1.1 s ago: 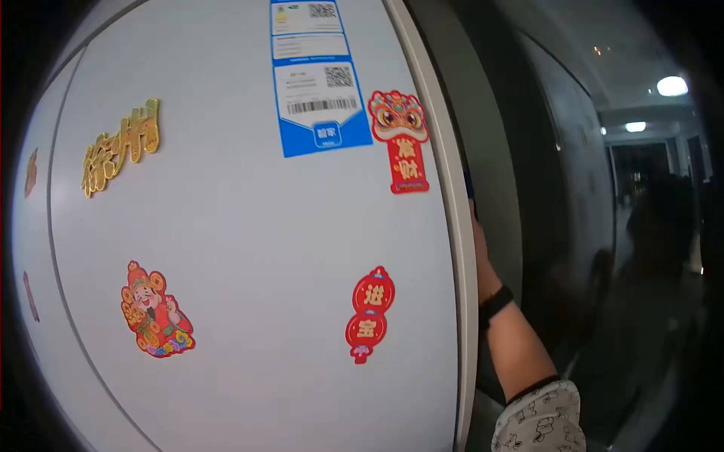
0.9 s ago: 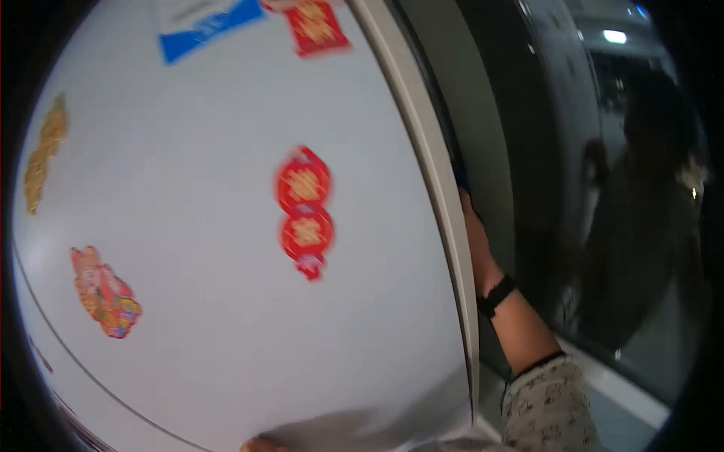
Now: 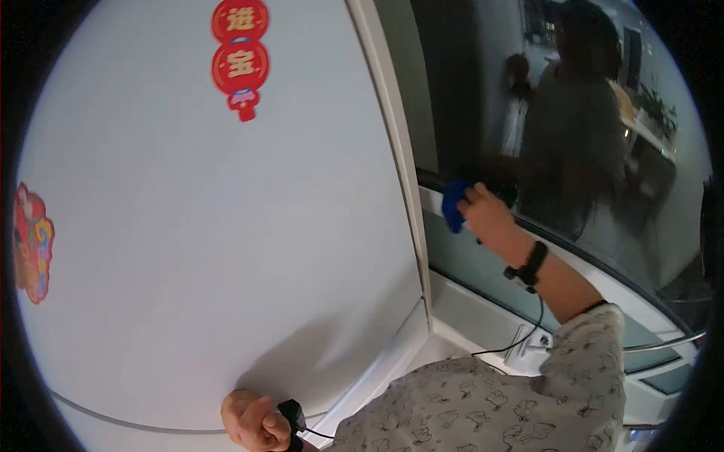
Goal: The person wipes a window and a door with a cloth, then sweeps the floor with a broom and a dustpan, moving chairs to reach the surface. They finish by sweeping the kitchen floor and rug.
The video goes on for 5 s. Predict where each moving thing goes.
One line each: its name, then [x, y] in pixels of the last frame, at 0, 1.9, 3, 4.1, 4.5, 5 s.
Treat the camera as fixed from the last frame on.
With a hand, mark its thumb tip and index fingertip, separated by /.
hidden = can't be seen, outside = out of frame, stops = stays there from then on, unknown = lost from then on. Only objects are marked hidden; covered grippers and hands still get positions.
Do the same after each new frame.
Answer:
blue cloth: [457, 205] [514, 310] [510, 326] [487, 367] [480, 370] [475, 380]
flat mop with metal pole: [645, 347] [645, 347] [645, 347] [645, 347] [532, 339] [521, 311]
left hand: [263, 415]/[259, 398] [500, 396]/[495, 393] [473, 394]/[472, 394] [483, 374]/[484, 377] [478, 373]/[478, 377] [473, 383]/[474, 386]
right hand: [469, 210]/[467, 203] [517, 325]/[515, 320] [518, 333]/[515, 330] [505, 359]/[501, 350] [531, 337]/[528, 336] [516, 314]/[516, 312]

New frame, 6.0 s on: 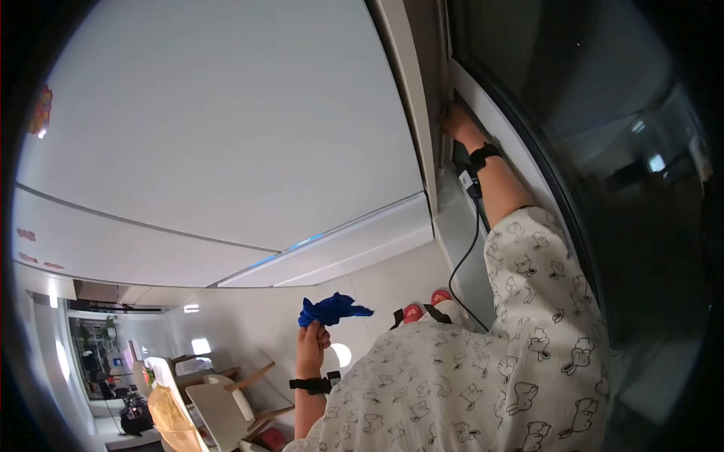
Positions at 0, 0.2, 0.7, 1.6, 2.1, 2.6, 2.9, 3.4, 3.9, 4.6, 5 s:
blue cloth: [331, 310] [326, 314] [347, 353] [433, 249] [410, 283] [416, 255] [433, 207] [541, 168] [427, 136] [376, 82] [288, 132]
flat mop with metal pole: [446, 113] [446, 109] [424, 107] hidden hidden hidden hidden hidden hidden hidden hidden
handful of tan pebbles: hidden hidden hidden [351, 314] [340, 307] [344, 323] [321, 304] [299, 265] [280, 253] [272, 216] [239, 204]
left hand: [316, 322]/[316, 331] [317, 327]/[316, 334] [336, 364]/[340, 369] [331, 298]/[348, 275] [318, 293]/[327, 278] [330, 313]/[336, 311] [310, 295]/[315, 294] [289, 250]/[292, 255] [271, 241]/[276, 245] [262, 205]/[267, 209] [233, 197]/[236, 196]
right hand: [439, 115]/[446, 105] [439, 114]/[445, 99] [441, 222]/[445, 215] [453, 228]/[440, 230] [423, 263]/[412, 256] [428, 241]/[424, 238] [447, 196]/[444, 192] [560, 160]/[562, 155] [425, 135]/[423, 122] [371, 81]/[364, 70] [293, 126]/[288, 122]

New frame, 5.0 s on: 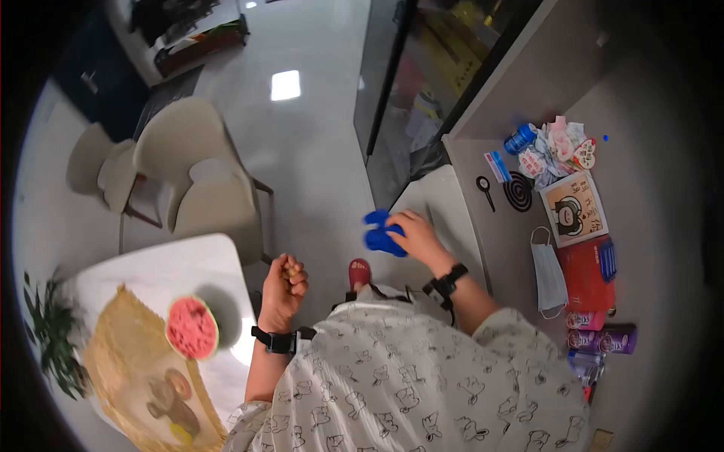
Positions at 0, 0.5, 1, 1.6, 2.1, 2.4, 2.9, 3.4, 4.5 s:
blue cloth: [384, 233] [219, 286] [215, 308] [119, 153] [137, 92] [131, 83] [79, 98] [59, 110] [88, 136]
handful of tan pebbles: [290, 273] [175, 314] [107, 336] [88, 263] [67, 163] [76, 158] [70, 154] hidden hidden
left hand: [287, 257]/[292, 262] [161, 275]/[165, 285] [101, 319]/[103, 327] [83, 256]/[85, 257] [65, 161]/[67, 160] [74, 157]/[75, 155] [67, 157]/[68, 154] [57, 159]/[59, 155] [80, 157]/[81, 154]
right hand: [392, 232]/[392, 223] [223, 275]/[225, 268] [212, 280]/[224, 280] [118, 129]/[123, 134] [140, 83]/[138, 85] [131, 75]/[131, 77] [78, 95]/[77, 95] [61, 112]/[59, 111] [88, 135]/[89, 132]

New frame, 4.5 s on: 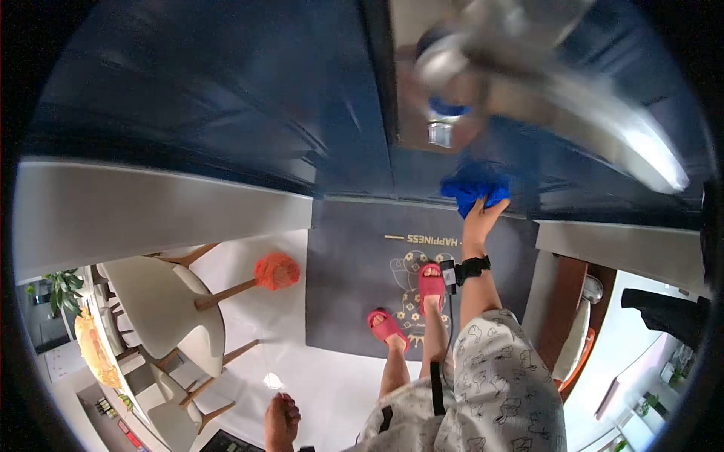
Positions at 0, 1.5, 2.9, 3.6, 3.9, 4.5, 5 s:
blue cloth: [475, 189] hidden hidden [639, 161] [629, 205] [484, 186] hidden
dark blue door with silver handle: [543, 124] [543, 124] [543, 124] [664, 82] [646, 95] [654, 106] [618, 441]
left hand: [275, 394]/[284, 398] [246, 406]/[255, 412] [207, 402]/[211, 396] [299, 414]/[311, 415] [385, 412]/[397, 413] [404, 434]/[417, 421] outside
right hand: [479, 193]/[494, 188] [684, 164]/[671, 126] unknown

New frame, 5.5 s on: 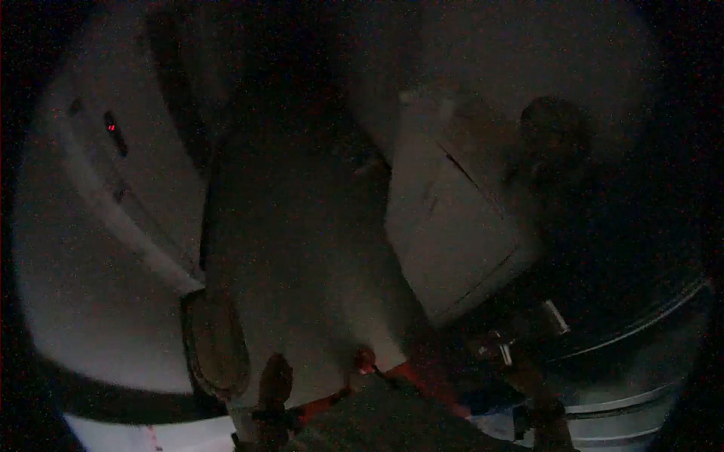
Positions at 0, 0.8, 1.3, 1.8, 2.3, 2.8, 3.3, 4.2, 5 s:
blue cloth: hidden hidden hidden outside [162, 443] [201, 437] [202, 419] [189, 442] outside
handful of tan pebbles: hidden [78, 169] [103, 127] [144, 78] [144, 78] hidden hidden hidden hidden
dark blue door with silver handle: [622, 328] outside outside outside outside [123, 163] [191, 193] [235, 189] [270, 189]
left hand: [281, 363]/[286, 356] [122, 149]/[123, 149] unknown
right hand: [503, 364]/[508, 355] [164, 451]/[173, 450] unknown

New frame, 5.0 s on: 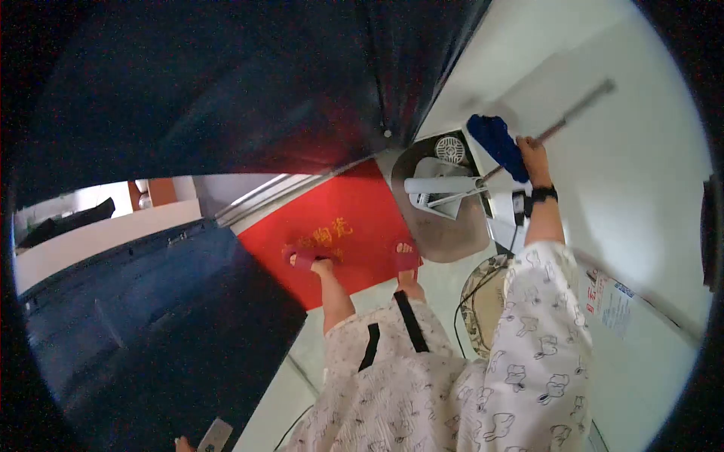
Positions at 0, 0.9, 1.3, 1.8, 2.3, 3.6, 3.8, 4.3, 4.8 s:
blue cloth: [498, 145] [399, 267] [331, 318] [238, 283] [287, 189] [291, 301] [275, 274] [287, 302] [258, 265]
dark blue door with silver handle: [158, 333] [154, 380] [149, 389] [173, 402] [252, 429] outside stops
broom with grey grip: [529, 144] [418, 262] [342, 299] [224, 246] [284, 167] [284, 274] [270, 255] [247, 294] [274, 243]
grey long-handled dustpan: [439, 190] [393, 238] [332, 306] [235, 262] [300, 197] [269, 286] [265, 278] [267, 252] [265, 313]
left hand: [176, 441]/[176, 444] [195, 445]/[197, 448] [209, 445]/[208, 448] outside outside outside outside [236, 323]/[215, 301] [243, 313]/[237, 299]
right hand: [518, 142]/[518, 145] [415, 239]/[399, 238] [324, 295]/[333, 281] [213, 253]/[230, 245] [271, 172]/[293, 171] [282, 281]/[269, 275] [267, 272]/[256, 265] [252, 301]/[250, 291] [259, 245]/[268, 246]

